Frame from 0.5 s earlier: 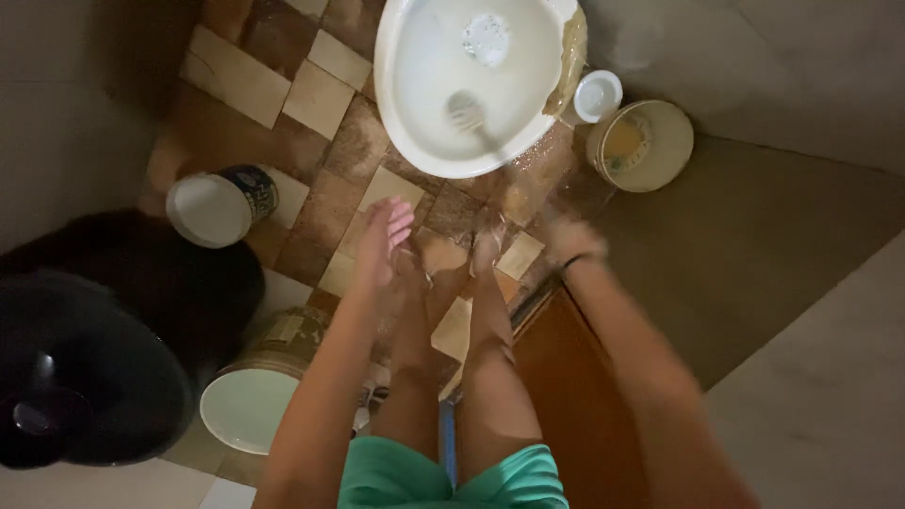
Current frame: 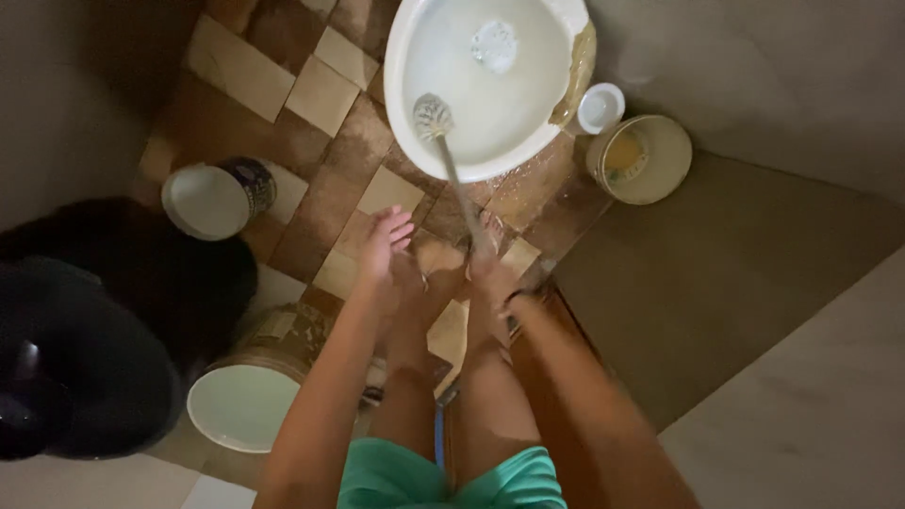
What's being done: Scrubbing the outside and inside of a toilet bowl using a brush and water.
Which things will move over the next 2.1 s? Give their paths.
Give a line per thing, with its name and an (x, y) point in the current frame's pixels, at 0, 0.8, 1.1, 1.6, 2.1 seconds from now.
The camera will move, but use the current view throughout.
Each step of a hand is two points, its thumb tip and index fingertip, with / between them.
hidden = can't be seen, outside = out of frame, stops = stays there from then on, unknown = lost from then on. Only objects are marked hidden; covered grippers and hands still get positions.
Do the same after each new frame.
long-handled toilet brush: (455, 184) (539, 159) (547, 188) (595, 223) (578, 183)
left hand: (394, 218)/(396, 211) (391, 212)/(398, 206) (398, 216)/(402, 209) (416, 196)/(422, 192) (439, 182)/(446, 180)
right hand: (479, 276)/(484, 275) (571, 241)/(579, 244) (564, 263)/(572, 272) (573, 271)/(564, 289) (562, 207)/(554, 214)

